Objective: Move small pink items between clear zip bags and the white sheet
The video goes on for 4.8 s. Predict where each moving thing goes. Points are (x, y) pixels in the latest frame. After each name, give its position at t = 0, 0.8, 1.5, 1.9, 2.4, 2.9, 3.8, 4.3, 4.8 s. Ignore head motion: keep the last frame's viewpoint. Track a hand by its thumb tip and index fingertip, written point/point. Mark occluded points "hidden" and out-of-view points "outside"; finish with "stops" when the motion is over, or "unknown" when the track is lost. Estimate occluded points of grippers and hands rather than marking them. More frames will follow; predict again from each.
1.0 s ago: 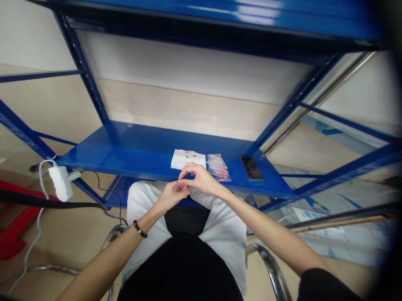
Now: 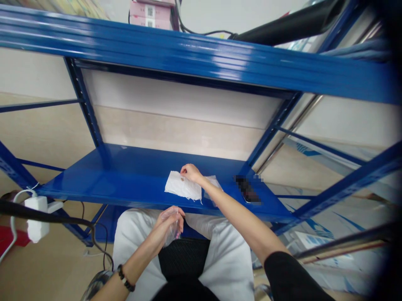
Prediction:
clear zip bag with pink items: (171, 227) (175, 230) (175, 233) (173, 230) (169, 228) (173, 226) (170, 227) (165, 221) (162, 219)
left hand: (180, 210)/(184, 214) (184, 215)/(187, 218) (186, 218)/(189, 222) (184, 215)/(187, 219) (182, 216)/(182, 216) (187, 223)/(184, 219) (176, 213)/(180, 214) (173, 206)/(174, 208) (164, 200)/(171, 204)
right hand: (182, 175)/(181, 175) (183, 175)/(182, 175) (183, 174)/(183, 176) (182, 169)/(181, 170) (184, 176)/(184, 174) (173, 215)/(173, 214) (182, 188)/(179, 192) (188, 175)/(186, 176) (184, 176)/(184, 178)

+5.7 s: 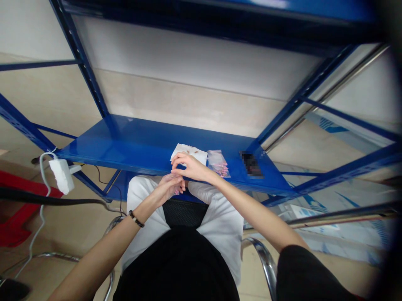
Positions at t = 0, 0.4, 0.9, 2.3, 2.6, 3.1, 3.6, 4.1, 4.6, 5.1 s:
clear zip bag with pink items: (174, 186) (176, 187) (175, 187) (191, 201) (195, 194) (191, 193) (192, 199) (191, 198) (190, 204) (190, 202)
left hand: (183, 178)/(183, 181) (186, 180)/(185, 183) (186, 177)/(184, 182) (199, 202)/(200, 202) (196, 197)/(198, 193) (188, 184)/(188, 189) (190, 187)/(189, 191) (191, 189)/(191, 193) (192, 191)/(190, 196) (190, 189)/(190, 193)
right hand: (173, 171)/(174, 172) (179, 162)/(178, 164) (191, 148)/(190, 150) (193, 198)/(193, 201) (204, 185)/(204, 177) (198, 189)/(197, 183) (195, 191)/(195, 194) (194, 193)/(192, 197) (193, 194)/(191, 199) (198, 191)/(192, 197)

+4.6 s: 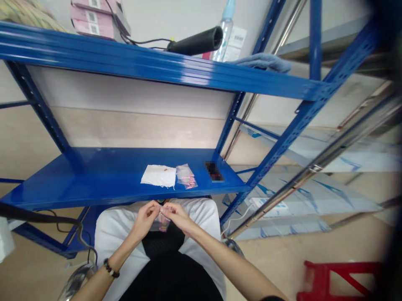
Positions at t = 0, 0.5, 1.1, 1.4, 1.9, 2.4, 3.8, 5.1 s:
clear zip bag with pink items: (161, 221) (161, 219) (175, 208) (191, 188) (192, 189) (187, 174) stops
clear zip bag with pink items: (186, 176) (186, 176) (186, 176) (186, 176) (186, 172) (165, 189) (166, 213) (164, 213)
left hand: (162, 208)/(161, 212) (159, 206)/(161, 210) (168, 193)/(167, 200) (178, 167)/(176, 170) (179, 164)/(182, 162) (162, 184)/(159, 179) (164, 208)/(164, 215) (164, 210)/(163, 214)
right hand: (162, 209)/(162, 215) (166, 205)/(163, 213) (179, 193)/(175, 199) (202, 184)/(197, 188) (201, 183)/(197, 187) (186, 160)/(187, 164) (167, 210)/(167, 210) (167, 209)/(167, 211)

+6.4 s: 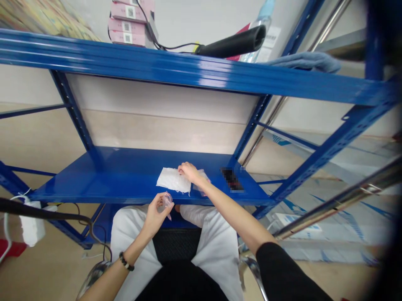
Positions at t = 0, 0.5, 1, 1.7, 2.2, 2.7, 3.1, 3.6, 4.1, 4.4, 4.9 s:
clear zip bag with pink items: (165, 203) (165, 204) (179, 220) (178, 219) (180, 221) (181, 223) (177, 219) (179, 217) (180, 223) (181, 224) (182, 228)
small pink item: (180, 172) (175, 182) (183, 212) hidden hidden hidden hidden hidden hidden hidden hidden
left hand: (173, 203)/(170, 195) (173, 205)/(170, 196) (181, 224)/(183, 212) (182, 220)/(184, 213) (187, 234)/(191, 225) (177, 210)/(177, 214) (174, 207)/(173, 212) (177, 209)/(176, 213) (180, 213)/(179, 217) (180, 214)/(179, 220) (182, 217)/(180, 224)
right hand: (181, 172)/(179, 173) (175, 180)/(173, 180) (182, 212)/(183, 210) (186, 213)/(182, 214) (187, 209)/(185, 211) (184, 212)/(183, 206) (184, 212)/(184, 214) (183, 211)/(181, 212) (181, 214)/(181, 220) stops

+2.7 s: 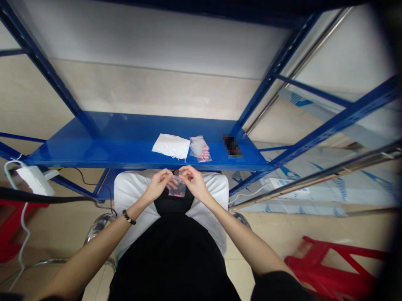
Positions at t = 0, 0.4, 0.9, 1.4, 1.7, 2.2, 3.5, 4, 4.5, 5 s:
clear zip bag with pink items: (177, 186) (174, 182) (175, 180) (176, 185) (178, 187) (178, 190) (176, 181) (179, 184) (179, 184) (187, 176)
left hand: (174, 174)/(173, 178) (170, 171)/(170, 176) (172, 173)/(172, 177) (176, 177)/(176, 180) (176, 178)/(175, 183) (178, 180)/(177, 186) (174, 174)/(174, 177) (177, 177)/(178, 182) (175, 175)/(176, 182) (182, 181)/(184, 181)
right hand: (180, 176)/(179, 170) (180, 176)/(180, 178) (180, 175)/(177, 176) (177, 177)/(177, 183) (178, 178)/(180, 183) (177, 178)/(180, 183) (180, 174)/(178, 181) (178, 177)/(178, 181) (179, 175)/(182, 180) (192, 164)/(190, 168)

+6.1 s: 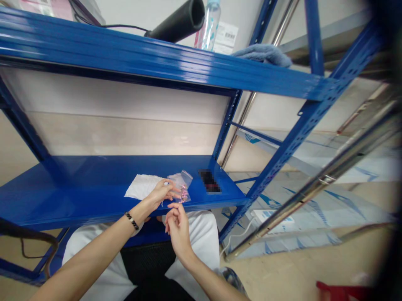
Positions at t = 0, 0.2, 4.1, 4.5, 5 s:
stack of clear zip bags with pink items: (183, 193) (183, 193) (183, 193) (180, 190) (176, 188)
left hand: (177, 184)/(174, 182) (170, 190)/(167, 185) (135, 276)/(146, 261) (136, 280)/(146, 266) (153, 245)/(162, 236)
right hand: (169, 216)/(170, 207) (169, 215)/(169, 207) (167, 210)/(161, 207) (182, 184)/(182, 179) (188, 177)/(185, 175)

